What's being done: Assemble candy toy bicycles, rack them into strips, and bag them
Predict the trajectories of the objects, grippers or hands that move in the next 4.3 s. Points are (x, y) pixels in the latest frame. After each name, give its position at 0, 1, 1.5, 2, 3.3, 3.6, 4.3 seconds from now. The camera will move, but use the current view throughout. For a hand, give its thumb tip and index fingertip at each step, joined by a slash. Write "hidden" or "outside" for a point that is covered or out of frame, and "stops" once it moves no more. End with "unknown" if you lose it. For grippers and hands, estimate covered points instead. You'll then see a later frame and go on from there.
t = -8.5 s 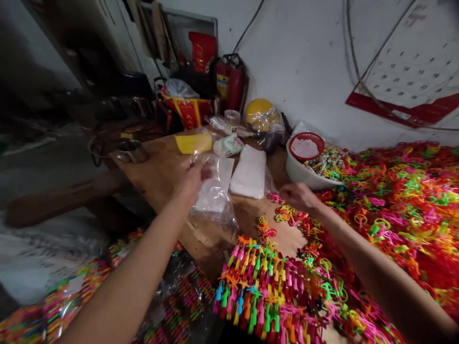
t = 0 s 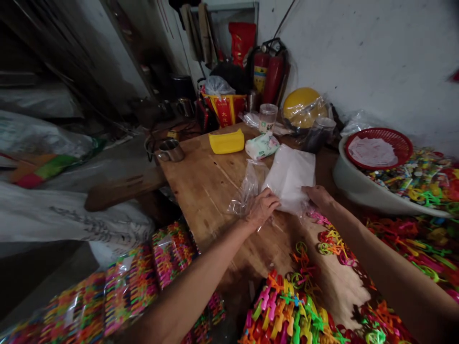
clear plastic bag: (248, 189) (251, 194) (195, 207) (144, 246) (118, 294) (266, 264) (214, 304)
narrow stack of plastic bags: (288, 180) (286, 178) (271, 174) (249, 196) stops
left hand: (279, 204)/(279, 204) (279, 202)/(275, 187) (201, 197)/(205, 190) (43, 243)/(77, 225) unknown
right hand: (299, 185)/(299, 194) (292, 188)/(293, 193) (273, 182)/(276, 192) (252, 216)/(254, 216) unknown

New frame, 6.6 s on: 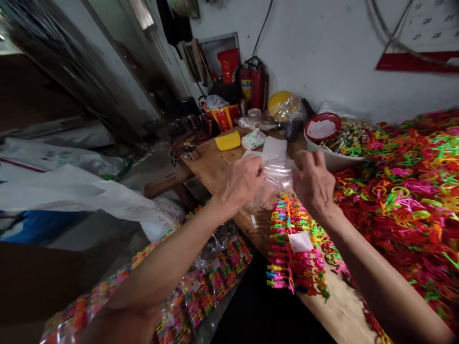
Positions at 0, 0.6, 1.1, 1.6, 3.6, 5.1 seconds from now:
clear plastic bag: (274, 178) (294, 165) (306, 162) (299, 176) (288, 196) (289, 229)
rack of colorful toy bicycles: (296, 247) (296, 247) (296, 247) (296, 247) (296, 264) (294, 324)
small white paper label: (300, 242) (300, 242) (300, 242) (300, 242) (299, 255) outside
left hand: (260, 171)/(261, 176) (276, 159)/(276, 167) (269, 177)/(268, 175) (271, 179)/(271, 182) (276, 214)/(275, 211) unknown
right hand: (298, 171)/(297, 159) (321, 185)/(325, 187) (331, 182)/(331, 178) (321, 182)/(326, 189) (319, 230)/(313, 227) (317, 282)/(307, 266)

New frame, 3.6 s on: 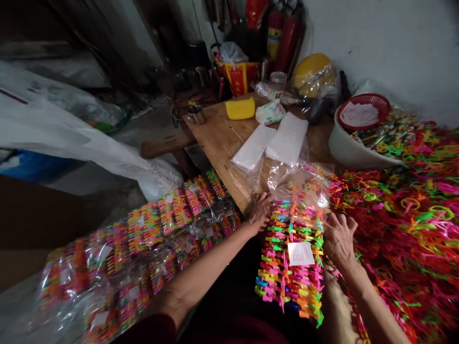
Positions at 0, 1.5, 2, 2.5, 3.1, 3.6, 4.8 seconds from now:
clear plastic bag: (298, 186) (294, 224) (320, 236) (305, 235) (309, 235) (308, 237) (304, 262)
rack of colorful toy bicycles: (293, 258) (286, 321) (300, 341) (291, 313) (288, 301) (291, 314) (288, 310)
small white paper label: (301, 253) outside outside outside outside outside outside
right hand: (323, 229)/(316, 223) (314, 283)/(306, 265) unknown

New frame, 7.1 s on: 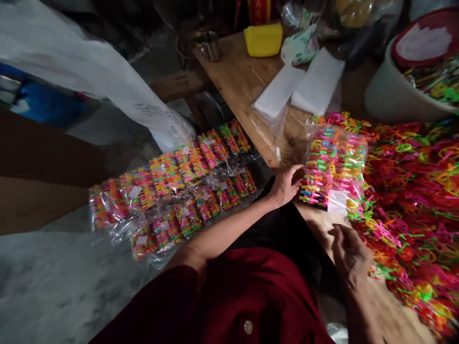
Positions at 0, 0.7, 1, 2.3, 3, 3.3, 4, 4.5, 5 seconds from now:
clear plastic bag: (336, 164) (340, 163) (342, 163) (335, 153) (339, 152) (338, 152) (333, 152) (342, 154) (339, 164)
rack of colorful toy bicycles: (334, 170) (338, 168) (342, 168) (333, 153) (337, 153) (335, 155) (333, 154) (340, 157) (341, 156)
small white paper label: (338, 203) (343, 204) (359, 202) (334, 186) (332, 181) (333, 180) (330, 171) (336, 176) (336, 166)
left hand: (301, 182)/(304, 167) (306, 174)/(309, 178) (302, 171)/(305, 173) (316, 183)/(321, 176) (330, 191)/(338, 187) (330, 195)/(337, 192) (322, 196)/(330, 188) (353, 202)/(361, 196) (339, 224)/(340, 213)
right hand: (334, 227)/(334, 226) (323, 209)/(328, 214) (330, 207)/(334, 207) (334, 214)/(331, 212) (328, 199)/(327, 191) (332, 203)/(328, 194) (336, 210)/(335, 195) (321, 215)/(314, 216) (317, 210)/(314, 193)

